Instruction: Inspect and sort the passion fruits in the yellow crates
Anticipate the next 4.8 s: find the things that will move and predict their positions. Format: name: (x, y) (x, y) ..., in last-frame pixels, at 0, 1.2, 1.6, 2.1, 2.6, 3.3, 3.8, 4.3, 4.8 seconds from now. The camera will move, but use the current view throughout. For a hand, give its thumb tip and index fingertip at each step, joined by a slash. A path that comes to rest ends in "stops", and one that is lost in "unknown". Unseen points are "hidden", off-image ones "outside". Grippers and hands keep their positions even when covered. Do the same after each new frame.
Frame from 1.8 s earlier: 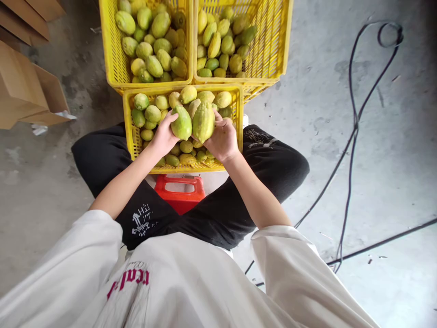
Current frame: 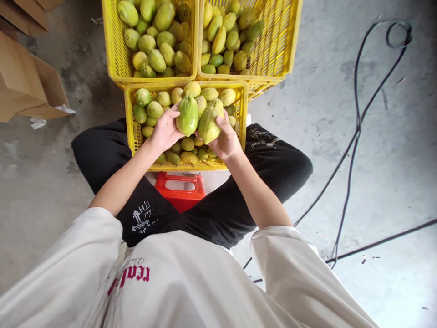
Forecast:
left hand: (177, 109)/(185, 92) (190, 109)/(197, 90) (186, 105)/(195, 97) (191, 110)/(192, 103) (182, 110)/(195, 103) (190, 105)/(197, 94) (194, 109)/(190, 105) (189, 116)/(191, 109) (198, 116)/(190, 109)
right hand: (214, 115)/(212, 106) (227, 101)/(222, 101) (223, 105)/(219, 105) (230, 103)/(216, 106) (220, 108)/(222, 107) (220, 112)/(210, 110) (217, 103)/(211, 114) (215, 108)/(212, 111) (215, 109)/(213, 115)

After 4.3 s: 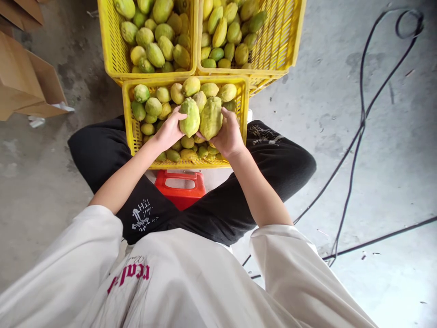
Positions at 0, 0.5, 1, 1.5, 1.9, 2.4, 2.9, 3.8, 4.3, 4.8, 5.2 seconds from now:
left hand: (188, 113)/(191, 106) (198, 113)/(190, 106) (186, 111)/(194, 102) (192, 105)/(189, 94) (194, 107)/(195, 93) (200, 114)/(194, 109) (192, 103)/(190, 97) (194, 110)/(194, 106) (197, 111)/(189, 104) (198, 113)/(192, 110) (184, 115)/(192, 108)
right hand: (215, 105)/(212, 108) (215, 105)/(213, 112) (217, 100)/(203, 108) (222, 100)/(209, 104) (219, 105)/(210, 108) (206, 106)/(203, 111) (221, 101)/(209, 110) (220, 98)/(206, 110) (215, 101)/(209, 107) (207, 107)/(209, 112) (212, 109)/(213, 114)

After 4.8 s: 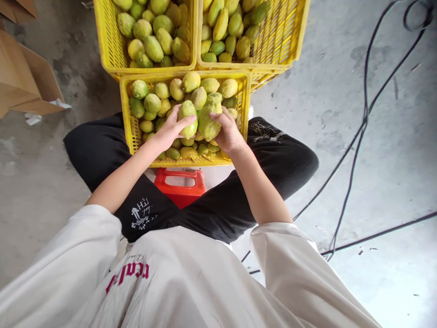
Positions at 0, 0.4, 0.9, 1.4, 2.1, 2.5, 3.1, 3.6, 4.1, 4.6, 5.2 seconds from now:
smooth green-yellow fruit: (188, 119) (188, 119) (189, 118) (185, 114) (187, 113) (189, 112) (187, 112) (188, 112) (184, 112) (186, 115) (185, 109)
left hand: (198, 110)/(191, 106) (183, 112)/(192, 104) (195, 101)/(189, 98) (193, 102)/(188, 90) (196, 117)/(189, 93) (196, 122)/(187, 89) (194, 97)/(197, 88) (188, 100)/(192, 98) (180, 87)/(190, 99) (182, 94)/(191, 99) (179, 100)/(187, 92)
right hand: (207, 103)/(209, 108) (212, 105)/(213, 110) (214, 102)/(210, 112) (211, 105)/(207, 109) (216, 106)/(207, 107) (215, 111)/(213, 105) (206, 110)/(209, 103) (215, 101)/(212, 102) (217, 97)/(213, 106) (207, 101)/(211, 108) (221, 98)/(212, 108)

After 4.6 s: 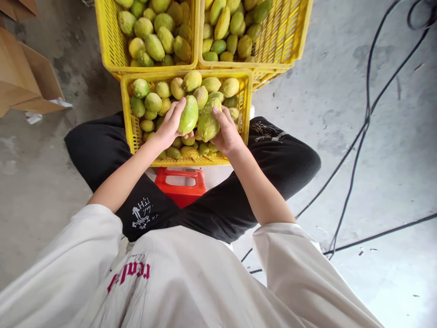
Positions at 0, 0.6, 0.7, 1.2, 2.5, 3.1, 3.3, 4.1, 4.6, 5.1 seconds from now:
left hand: (183, 93)/(192, 99) (180, 99)/(188, 91) (182, 99)/(186, 90) (183, 97)/(187, 91) (185, 100)/(191, 91) (179, 95)/(194, 95) (182, 97)/(195, 96) (173, 96)/(192, 94) (181, 98)/(189, 96) (182, 97)/(186, 92)
right hand: (208, 100)/(212, 107) (222, 97)/(213, 107) (221, 97)/(212, 106) (215, 98)/(213, 107) (220, 97)/(211, 107) (217, 93)/(211, 108) (209, 98)/(211, 107) (211, 100)/(210, 106) (215, 98)/(209, 110) (210, 102)/(208, 106)

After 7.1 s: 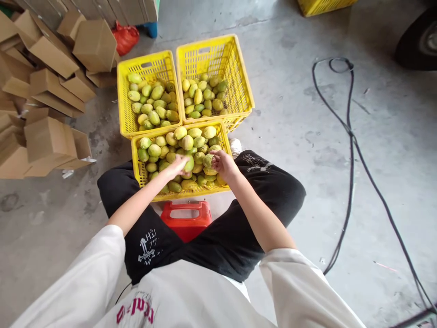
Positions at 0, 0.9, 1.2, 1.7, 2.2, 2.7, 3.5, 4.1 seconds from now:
left hand: (191, 154)/(187, 153) (142, 202)/(145, 192) (168, 210)/(165, 194) (175, 212)/(169, 187) (175, 217)/(170, 191) (176, 206)/(174, 197) (176, 205)/(173, 197) (177, 206)/(176, 182)
right hand: (209, 150)/(212, 151) (196, 197)/(194, 189) (193, 197)/(194, 190) (199, 191)/(195, 183) (197, 192)/(197, 185) (197, 197)/(196, 194) (196, 203)/(199, 195) (194, 202)/(199, 194)

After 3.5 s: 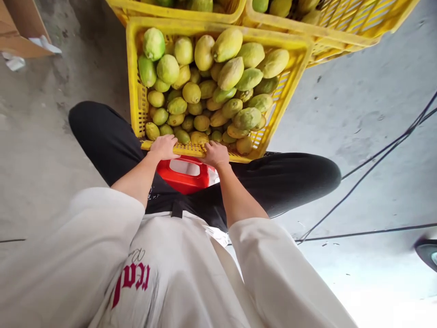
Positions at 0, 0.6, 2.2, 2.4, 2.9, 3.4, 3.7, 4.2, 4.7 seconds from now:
left hand: (177, 154)/(174, 144) (177, 156)/(182, 127) (177, 155)/(172, 146) (178, 155)/(172, 146) (178, 155)/(172, 147) (178, 154)/(177, 147) (187, 143)/(187, 132) (178, 114)/(176, 89) (173, 123)/(168, 103)
right hand: (199, 157)/(204, 149) (197, 156)/(204, 147) (197, 155)/(206, 148) (198, 155)/(206, 148) (197, 156)/(205, 148) (193, 136)/(200, 128) (194, 141)/(200, 125) (192, 140)/(195, 122) (192, 139)/(196, 119)

